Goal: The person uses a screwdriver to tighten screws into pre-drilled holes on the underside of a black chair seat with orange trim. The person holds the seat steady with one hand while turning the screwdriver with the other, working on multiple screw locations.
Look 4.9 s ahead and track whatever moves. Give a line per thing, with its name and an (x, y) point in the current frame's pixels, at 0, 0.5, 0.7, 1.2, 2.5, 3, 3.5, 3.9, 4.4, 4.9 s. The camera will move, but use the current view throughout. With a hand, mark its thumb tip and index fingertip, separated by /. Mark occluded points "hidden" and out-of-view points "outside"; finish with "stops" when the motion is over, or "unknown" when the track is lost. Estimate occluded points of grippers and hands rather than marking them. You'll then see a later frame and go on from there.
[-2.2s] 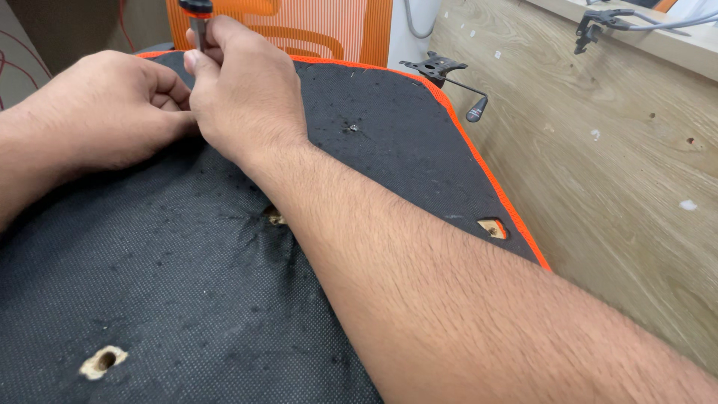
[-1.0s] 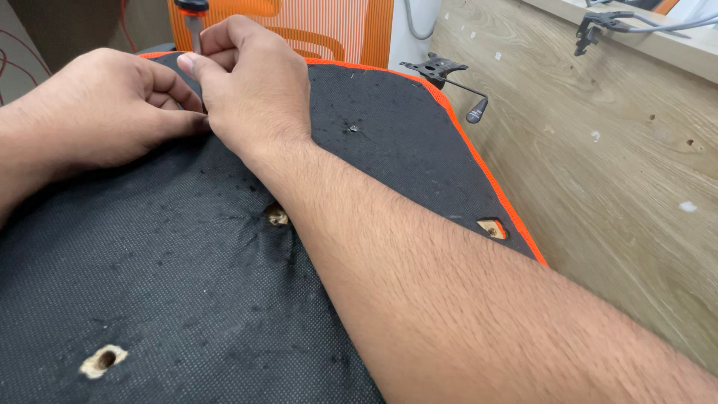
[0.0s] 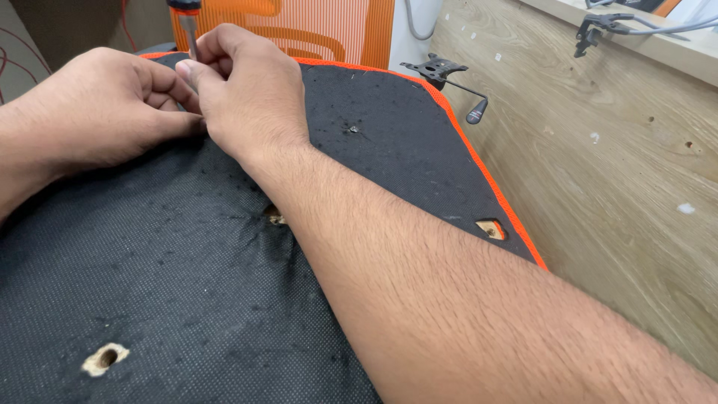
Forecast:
red and black screwdriver: (187, 17) (201, 15) (197, 14) (197, 15) (186, 12) (175, 10) (196, 14) (198, 15) (203, 20) (295, 18)
left hand: (194, 122)/(191, 123) (194, 123)/(189, 122) (192, 118)/(188, 118) (195, 116)/(189, 118) (193, 116)/(189, 116) (189, 114)/(185, 125) (194, 112)/(193, 118) (194, 112)/(187, 119) (192, 110)/(179, 125) (214, 123)/(188, 130)
right hand: (190, 63)/(202, 56) (194, 64)/(200, 47) (197, 71)/(196, 56) (196, 71)/(198, 50) (195, 70)/(192, 58) (189, 63)/(189, 45) (197, 62)/(196, 51) (201, 67)/(201, 54) (196, 63)/(201, 50) (273, 46)/(275, 44)

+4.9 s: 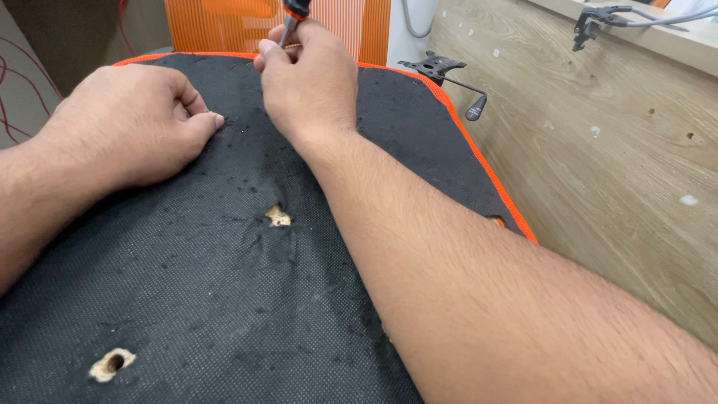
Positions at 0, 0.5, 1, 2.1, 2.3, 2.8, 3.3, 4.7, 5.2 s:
red and black screwdriver: (293, 18) (376, 13) (390, 39) (365, 36) (353, 32) (362, 35) (372, 39) stops
right hand: (271, 47)/(272, 44) (346, 5)/(339, 49) (363, 39)/(359, 77) (339, 61)/(347, 67) (335, 68)/(353, 67) (347, 72)/(349, 69) (352, 74)/(362, 69) (348, 84)/(361, 86) (348, 82)/(348, 85)

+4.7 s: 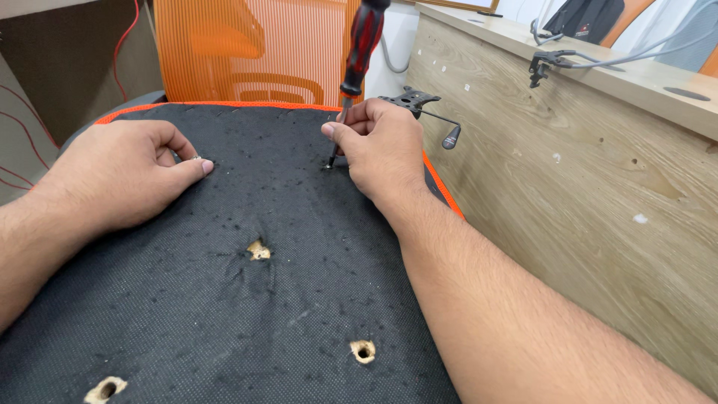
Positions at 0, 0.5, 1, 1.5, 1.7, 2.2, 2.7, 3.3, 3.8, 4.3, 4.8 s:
red and black screwdriver: (350, 92) (353, 92) (343, 88) (351, 89) (348, 88) (345, 90) (346, 87) (333, 87) (355, 87) (332, 88) (354, 89)
right hand: (331, 129)/(343, 129) (331, 127)/(331, 129) (329, 129)/(331, 124) (333, 127)/(335, 116) (325, 131)/(339, 134) (329, 129)/(336, 129) (328, 130)/(333, 129) (326, 130)/(335, 131) stops

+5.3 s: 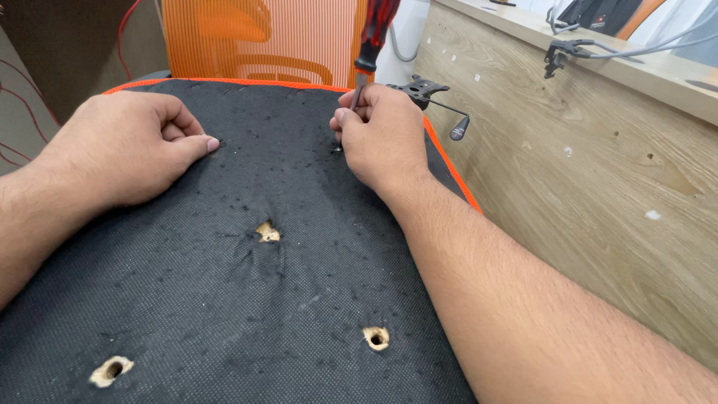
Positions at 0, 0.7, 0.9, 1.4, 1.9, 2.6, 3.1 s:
red and black screwdriver: (363, 70) (369, 74) (374, 75) (356, 70) (362, 68) (325, 65) (194, 89)
left hand: (207, 148)/(188, 150) (207, 149)/(188, 150) (207, 149)/(188, 150) (207, 149)/(188, 150) (206, 149)/(188, 151) (247, 120)/(233, 120) (223, 93)/(227, 138)
right hand: (342, 110)/(340, 110) (341, 113)/(347, 116) (341, 111)/(345, 115) (336, 118)/(348, 109) (344, 107)/(343, 105) (292, 99)/(293, 107) (207, 139)/(206, 144)

